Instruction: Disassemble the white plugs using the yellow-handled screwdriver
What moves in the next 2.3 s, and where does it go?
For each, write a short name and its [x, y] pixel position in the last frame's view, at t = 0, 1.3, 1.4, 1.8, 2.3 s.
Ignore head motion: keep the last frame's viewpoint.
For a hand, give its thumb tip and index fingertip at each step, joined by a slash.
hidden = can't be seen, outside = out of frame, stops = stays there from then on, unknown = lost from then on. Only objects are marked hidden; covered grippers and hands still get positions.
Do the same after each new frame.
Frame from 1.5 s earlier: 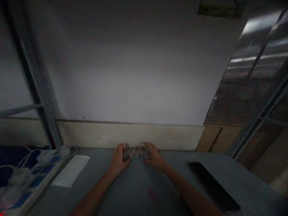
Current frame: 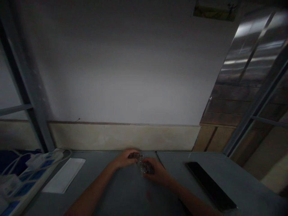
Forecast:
white plug with clear body: [144, 167] [135, 186] [135, 186] [135, 186] [135, 189]
white plug with clear body: [150, 169] [145, 187] stops
bunch of three white plugs: [136, 157] [137, 162] [137, 164] [137, 171] [140, 171]
left hand: [138, 161]/[140, 154] [130, 171]/[136, 157] [132, 172]/[137, 160] [128, 178]/[137, 164] [134, 207]/[138, 181]
right hand: [146, 176]/[142, 162] [140, 169]/[137, 156] [143, 170]/[138, 157] [147, 173]/[140, 160] [149, 180]/[143, 166]

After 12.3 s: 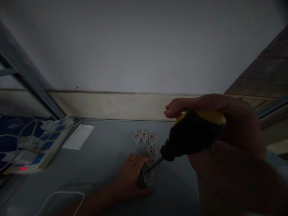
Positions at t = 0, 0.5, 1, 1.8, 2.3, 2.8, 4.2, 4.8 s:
yellow and black screwdriver: hidden hidden [190, 131] [190, 129] [188, 130] hidden hidden [184, 127]
left hand: [150, 197]/[151, 162] [150, 194]/[152, 163] [148, 194]/[151, 163] [149, 194]/[151, 163] [151, 199]/[144, 167] stops

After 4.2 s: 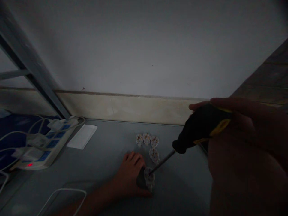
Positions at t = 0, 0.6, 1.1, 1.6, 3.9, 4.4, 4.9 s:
yellow and black screwdriver: hidden [190, 131] [187, 126] [192, 126] [199, 135] [198, 137] [194, 136]

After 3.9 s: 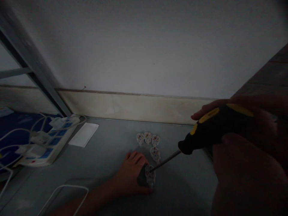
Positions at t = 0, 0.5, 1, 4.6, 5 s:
yellow and black screwdriver: [202, 133] [201, 135] [197, 134] [211, 164] [183, 166]
white plug with clear body: [150, 175] [150, 175] [150, 175] [139, 154] [139, 154]
left hand: [152, 196]/[149, 167] [152, 196]/[149, 167] [152, 195]/[149, 167] [139, 175]/[140, 177] [130, 147]/[133, 143]
right hand: [214, 128]/[233, 102] [217, 134]/[233, 104] [212, 134]/[220, 104] [236, 167]/[234, 160] [199, 161]/[202, 158]

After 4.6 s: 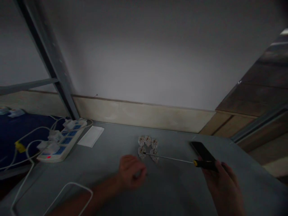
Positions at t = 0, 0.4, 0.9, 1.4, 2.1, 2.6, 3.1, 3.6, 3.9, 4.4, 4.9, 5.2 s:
yellow and black screwdriver: [200, 163] [178, 166] [174, 170] [171, 170] [175, 172] stops
white plug with clear body: [142, 152] [142, 152] [142, 154] [137, 146] [149, 194] [150, 197] [159, 189] [158, 192] [157, 200] [154, 201] [153, 202] [155, 201]
white plug cover: hidden hidden hidden hidden hidden [146, 199] [142, 187] [135, 179] stops
left hand: [143, 167]/[144, 170] [134, 147]/[137, 144] [141, 164]/[143, 148] [137, 155]/[137, 141] [145, 208]/[147, 180] [143, 214]/[150, 185] [137, 201]/[142, 177] [152, 211]/[148, 181] outside/[155, 186] [155, 211]/[154, 187] [154, 212]/[155, 188] [156, 214]/[155, 188]
right hand: [216, 162]/[216, 159] [190, 160]/[193, 159] [179, 166]/[182, 162] [171, 172]/[170, 168] [154, 193]/[156, 182] [149, 197]/[147, 191] [162, 187]/[154, 178] [161, 189]/[154, 175] [159, 197]/[149, 180] [159, 192]/[157, 195] [157, 194]/[154, 195] [165, 192]/[164, 192]

